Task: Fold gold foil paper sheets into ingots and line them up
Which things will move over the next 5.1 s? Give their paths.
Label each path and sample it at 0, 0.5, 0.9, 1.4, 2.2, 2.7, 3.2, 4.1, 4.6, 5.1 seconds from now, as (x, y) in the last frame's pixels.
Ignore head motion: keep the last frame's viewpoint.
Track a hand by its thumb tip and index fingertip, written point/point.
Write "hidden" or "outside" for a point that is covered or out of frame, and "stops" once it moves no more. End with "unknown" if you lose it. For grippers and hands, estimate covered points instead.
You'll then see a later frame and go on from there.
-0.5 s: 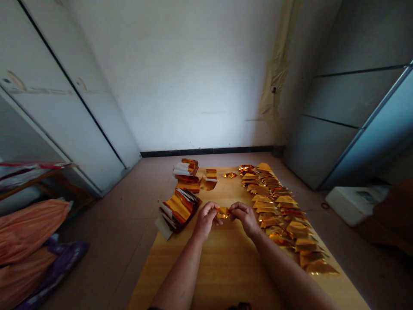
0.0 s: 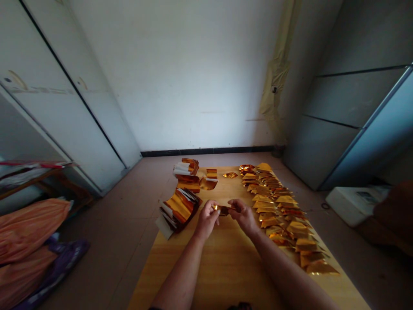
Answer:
folded gold foil ingot: (222, 210) (221, 211) (222, 211) (221, 210) (222, 210) (222, 211) (224, 210) (223, 209) (222, 207) (227, 202)
left hand: (220, 210)/(218, 206) (218, 210)/(215, 209) (220, 210)/(217, 208) (219, 211)/(218, 207) (218, 206)/(216, 203) (220, 207)/(219, 206) (221, 208)/(220, 206) (218, 207)/(217, 208) (215, 206)/(215, 206) (217, 202)/(215, 200)
right hand: (229, 211)/(230, 206) (227, 214)/(229, 211) (227, 211)/(230, 212) (227, 213)/(228, 209) (230, 211)/(229, 211) (228, 210)/(228, 213) (230, 208)/(231, 211) (231, 207)/(231, 210) (230, 206)/(231, 205) (237, 201)/(236, 202)

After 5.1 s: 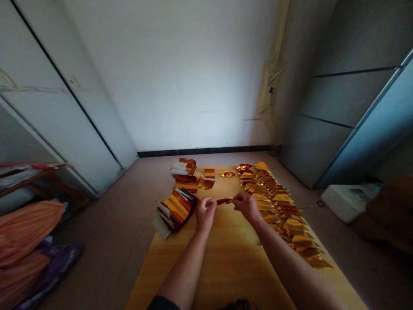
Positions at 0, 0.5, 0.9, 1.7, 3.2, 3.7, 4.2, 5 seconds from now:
folded gold foil ingot: (224, 201) (228, 175) stops
left hand: (215, 201)/(213, 199) (214, 207)/(215, 206) (214, 208)/(215, 207) (215, 209)/(215, 208) (213, 211)/(215, 211) (207, 207)/(208, 207) (191, 209)/(188, 202) (186, 208)/(187, 213)
right hand: (235, 200)/(233, 201) (235, 178)/(233, 179) (235, 177)/(233, 177) (236, 177)/(235, 175) (197, 191)/(196, 191) (190, 194)/(190, 194) (194, 204)/(194, 194) (219, 228)/(214, 228)

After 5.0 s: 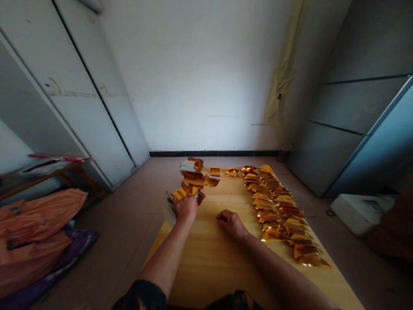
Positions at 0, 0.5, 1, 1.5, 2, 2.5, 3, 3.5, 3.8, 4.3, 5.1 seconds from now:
gold foil sheet with white back: hidden hidden (204, 189) (224, 226) (222, 224) (225, 218) stops
left hand: (193, 201)/(194, 205) (197, 190)/(193, 201) (198, 182)/(200, 181) (217, 212)/(212, 198) (227, 248)/(229, 231) (220, 216)/(223, 213) (214, 215)/(214, 206) (216, 215)/(215, 209) (216, 216)/(215, 209) (220, 218)/(220, 216) (215, 224)/(219, 218)
right hand: (222, 221)/(217, 221) (221, 221)/(217, 221) (227, 207)/(222, 205) (234, 227)/(232, 221) (237, 233)/(233, 225) (230, 215)/(228, 217) (230, 210)/(229, 211) (229, 209)/(229, 209) (229, 208)/(230, 209) (229, 209)/(228, 208) (232, 223)/(228, 219)

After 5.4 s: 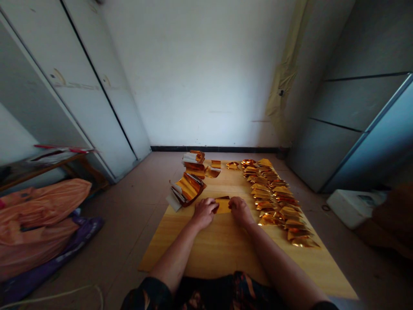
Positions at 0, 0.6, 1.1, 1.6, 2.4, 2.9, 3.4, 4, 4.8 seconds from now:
left hand: (211, 211)/(220, 206) (217, 205)/(219, 208) (215, 199)/(216, 195) (216, 197)/(216, 196) (217, 202)/(214, 200) (213, 203)/(214, 201) (212, 203)/(215, 199) (212, 205)/(216, 207) (213, 206)/(217, 209)
right hand: (235, 207)/(229, 207) (230, 208)/(227, 209) (228, 198)/(228, 200) (229, 199)/(229, 199) (223, 202)/(228, 201) (231, 204)/(230, 202) (231, 200)/(227, 199) (235, 204)/(230, 205) (237, 207)/(230, 196)

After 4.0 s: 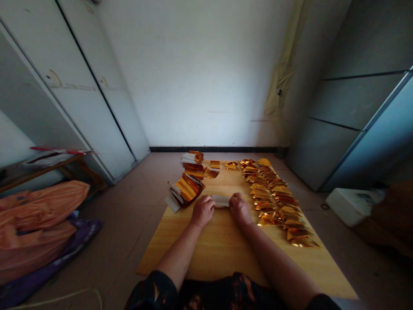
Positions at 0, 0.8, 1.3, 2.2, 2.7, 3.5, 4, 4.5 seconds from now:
right hand: (234, 205)/(229, 206) (236, 207)/(229, 196) (232, 203)/(228, 201) (236, 204)/(230, 196) (228, 210)/(227, 210) (230, 206)/(229, 210) (230, 204)/(232, 207) (228, 204)/(231, 204)

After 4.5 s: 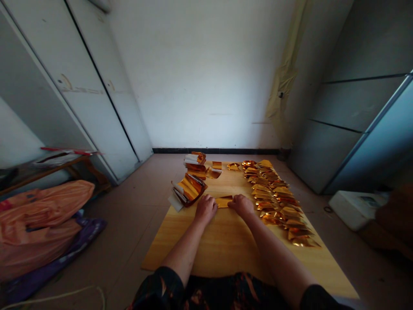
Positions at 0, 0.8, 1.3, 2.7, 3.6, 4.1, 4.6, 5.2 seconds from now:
gold foil sheet with white back: (223, 202) (224, 202) (224, 202) (224, 204) (227, 207) (226, 208) (226, 208) (227, 214)
left hand: (215, 204)/(215, 206) (215, 204)/(217, 204) (218, 204)/(218, 206) (215, 209)/(219, 207) (216, 211)/(220, 212) (216, 212)/(219, 210) (214, 214)/(221, 212) (213, 216)/(222, 216)
right hand: (230, 203)/(233, 204) (231, 203)/(233, 200) (231, 202)/(230, 203) (234, 204)/(231, 206) (234, 212)/(230, 207) (233, 212)/(232, 212) (238, 215)/(233, 213) (241, 215)/(234, 216)

